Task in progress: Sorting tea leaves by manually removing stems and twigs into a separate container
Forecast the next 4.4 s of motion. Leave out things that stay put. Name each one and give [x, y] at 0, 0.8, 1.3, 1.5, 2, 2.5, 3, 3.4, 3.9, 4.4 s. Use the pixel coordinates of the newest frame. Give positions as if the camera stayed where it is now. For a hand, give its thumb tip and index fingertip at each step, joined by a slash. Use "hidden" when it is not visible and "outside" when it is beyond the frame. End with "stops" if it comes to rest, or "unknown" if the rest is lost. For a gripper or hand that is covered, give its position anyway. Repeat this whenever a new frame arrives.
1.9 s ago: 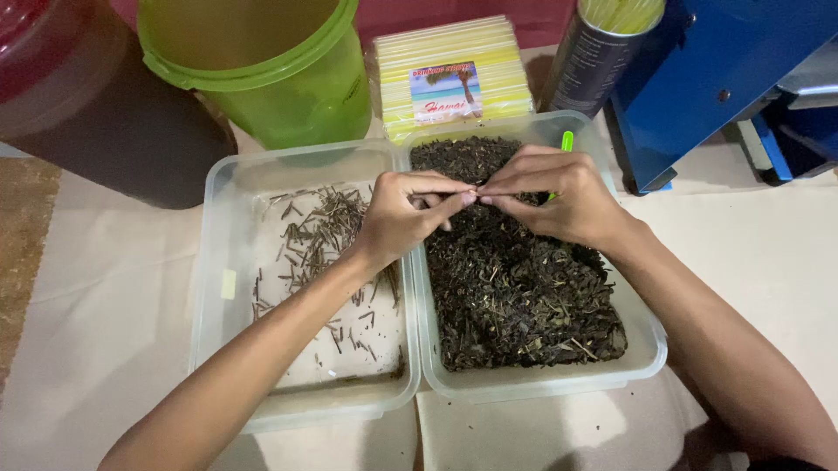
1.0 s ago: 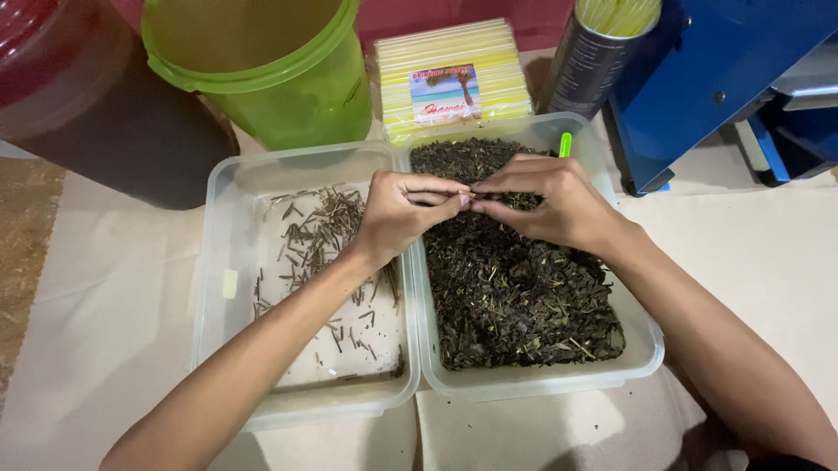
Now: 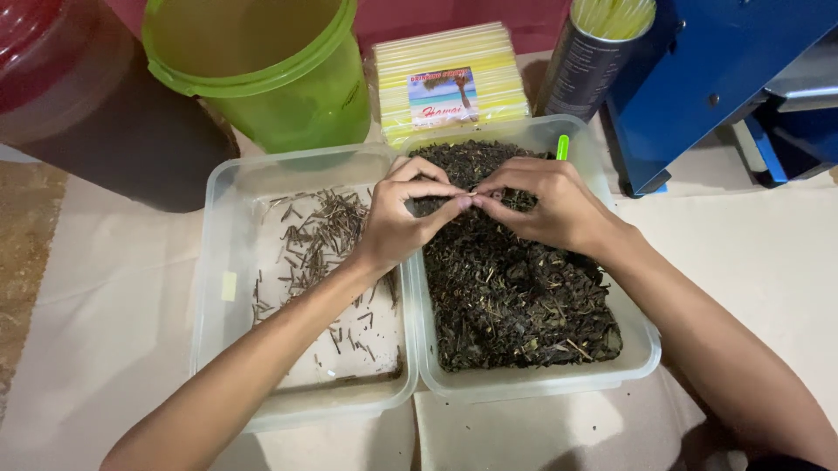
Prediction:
left hand: [467, 203]/[464, 194] [420, 206]/[404, 202] [371, 214]/[378, 197] [430, 207]/[433, 202] [451, 182]/[451, 169] [458, 186]/[463, 182] [440, 174]/[451, 180] [451, 173]/[458, 181] [457, 185]/[461, 181] [466, 190]/[470, 184]
right hand: [482, 201]/[470, 194] [425, 208]/[415, 203] [417, 192]/[410, 186] [484, 193]/[482, 192] [463, 187]/[457, 170] [470, 187]/[466, 174] [499, 173]/[497, 165] [533, 223]/[533, 217] [487, 185]/[494, 183] [493, 201]/[503, 201]

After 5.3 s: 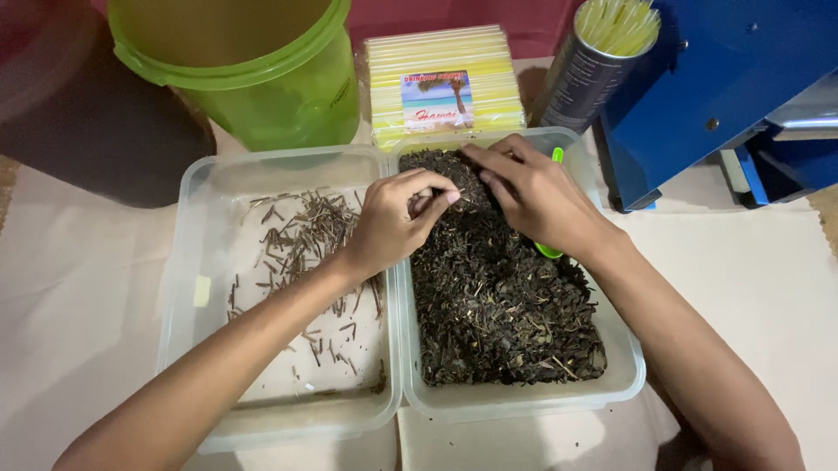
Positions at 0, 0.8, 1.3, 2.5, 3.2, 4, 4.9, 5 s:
left hand: [454, 193]/[460, 192] [450, 191]/[455, 191] [450, 191]/[456, 191] [457, 206]/[462, 197] [389, 212]/[380, 208] [417, 207]/[418, 195] [448, 169]/[464, 149] [446, 168]/[460, 151]
right hand: [489, 175]/[461, 148] [465, 209]/[448, 162] [471, 205]/[449, 173] [474, 202]/[467, 200] [414, 213]/[412, 209] [472, 211]/[470, 196] [479, 170]/[471, 160] [474, 182]/[465, 170]

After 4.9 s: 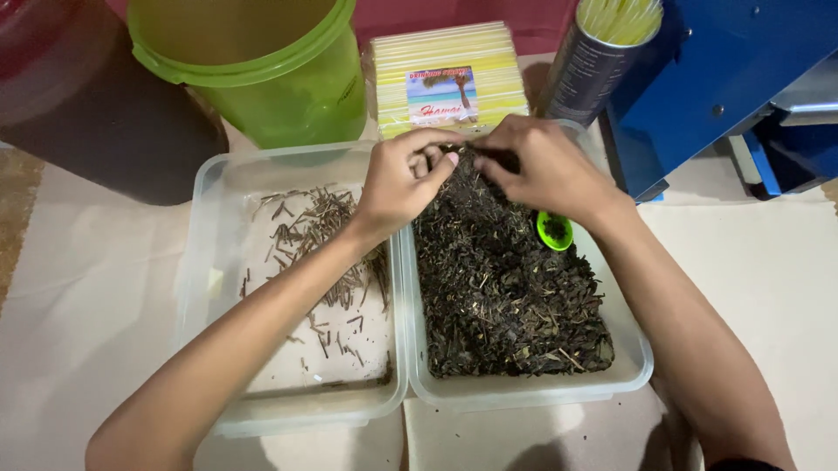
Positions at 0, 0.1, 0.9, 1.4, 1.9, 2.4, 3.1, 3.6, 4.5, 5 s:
left hand: [453, 162]/[468, 142] [451, 161]/[465, 144] [447, 157]/[458, 151] [459, 170]/[461, 168] [445, 157]/[451, 148] [428, 147]/[436, 140] [437, 151]/[443, 145] [453, 169]/[459, 163] [452, 168]/[456, 166] [437, 156]/[446, 151]
right hand: [483, 163]/[476, 153] [479, 174]/[470, 163] [472, 180]/[469, 177] [467, 173]/[458, 161] [471, 173]/[458, 145] [468, 193]/[459, 189] [474, 189]/[472, 186] [469, 170]/[462, 162] [496, 178]/[488, 160] [486, 175]/[484, 165]

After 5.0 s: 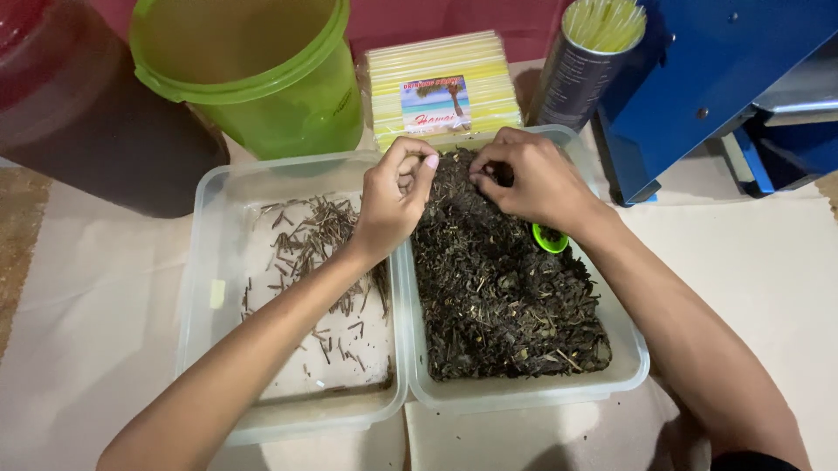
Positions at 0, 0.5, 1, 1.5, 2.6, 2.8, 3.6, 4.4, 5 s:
left hand: [432, 164]/[441, 159] [434, 174]/[438, 165] [437, 179]/[445, 164] [434, 172]/[449, 162] [436, 177]/[447, 157] [437, 178]/[450, 165] [447, 183]/[457, 176] stops
right hand: [481, 181]/[479, 172] [476, 174]/[474, 168] [478, 171]/[469, 154] [475, 169]/[464, 161] [476, 173]/[467, 149] [481, 169]/[472, 148] [465, 187]/[459, 178] [465, 194]/[460, 187] [471, 190]/[461, 186]

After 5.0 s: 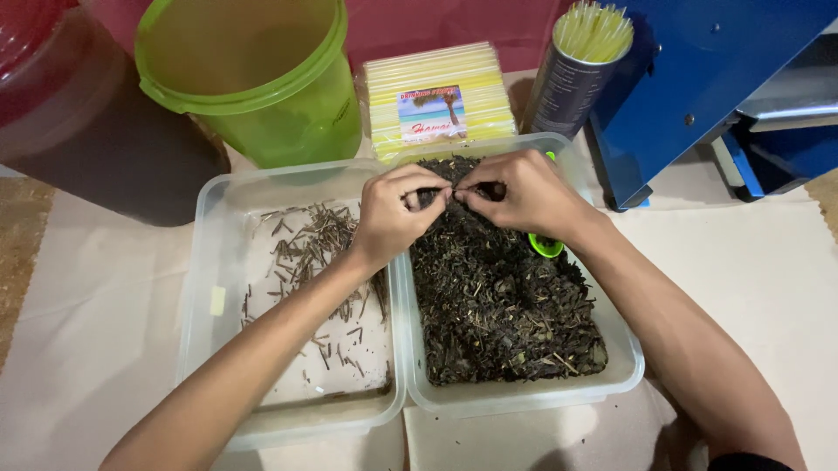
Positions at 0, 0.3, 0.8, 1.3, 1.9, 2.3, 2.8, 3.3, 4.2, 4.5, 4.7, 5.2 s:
green plastic spoon: [546, 242] [546, 242] [546, 242] [546, 242] [546, 242] [546, 242] [546, 242] [540, 209] [532, 172] [514, 171] [512, 166] [533, 161]
left hand: [445, 194]/[450, 186] [445, 190]/[452, 184] [443, 187]/[448, 182] [412, 197]/[415, 185] [354, 240]/[364, 228] [387, 246]/[389, 239] [369, 252]/[362, 255] [372, 231]/[364, 242] [442, 199]/[447, 197] [436, 183]/[442, 177] [427, 171]/[428, 162] [430, 173]/[428, 156]
right hand: [467, 196]/[457, 193] [465, 197]/[460, 193] [470, 184]/[446, 158] [431, 202]/[423, 198] [382, 215]/[370, 213] [444, 193]/[437, 185] [531, 176]/[556, 187] [525, 192]/[528, 155] [517, 153]/[520, 163] [504, 173]/[503, 184] [505, 157]/[501, 169] [539, 136]/[547, 139]

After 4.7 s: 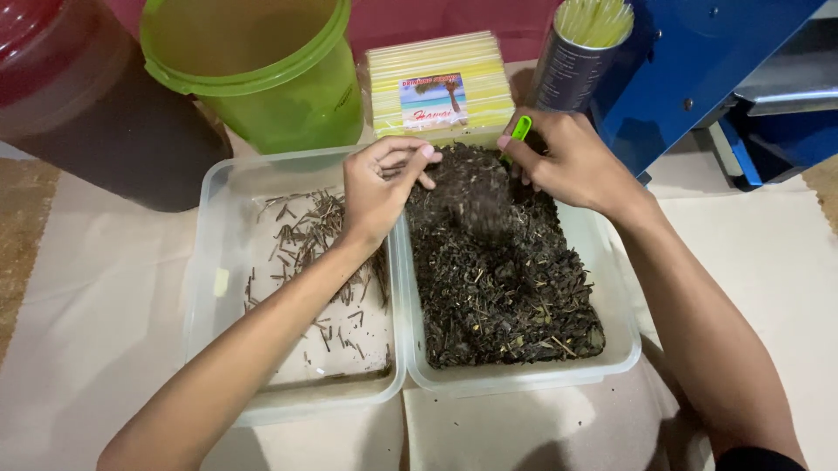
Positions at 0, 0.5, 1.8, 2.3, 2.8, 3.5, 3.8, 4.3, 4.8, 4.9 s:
green plastic spoon: [513, 144] [534, 141] [504, 155] [502, 156] [533, 143] [519, 187] [522, 159] [506, 150] stops
left hand: [429, 152]/[430, 144] [432, 155]/[430, 139] [442, 186]/[464, 161] [469, 198]/[473, 192] [452, 179]/[458, 173] [450, 182]/[457, 176] [444, 168]/[452, 165] [443, 176]/[449, 172] [440, 182]/[441, 183] [443, 188]/[443, 188]
right hand: [506, 139]/[502, 151] [540, 118]/[548, 122] [499, 147]/[500, 150] [499, 149]/[496, 152] [542, 130]/[554, 139] [491, 168]/[502, 178] [516, 138]/[509, 152] [498, 129]/[497, 139] stops

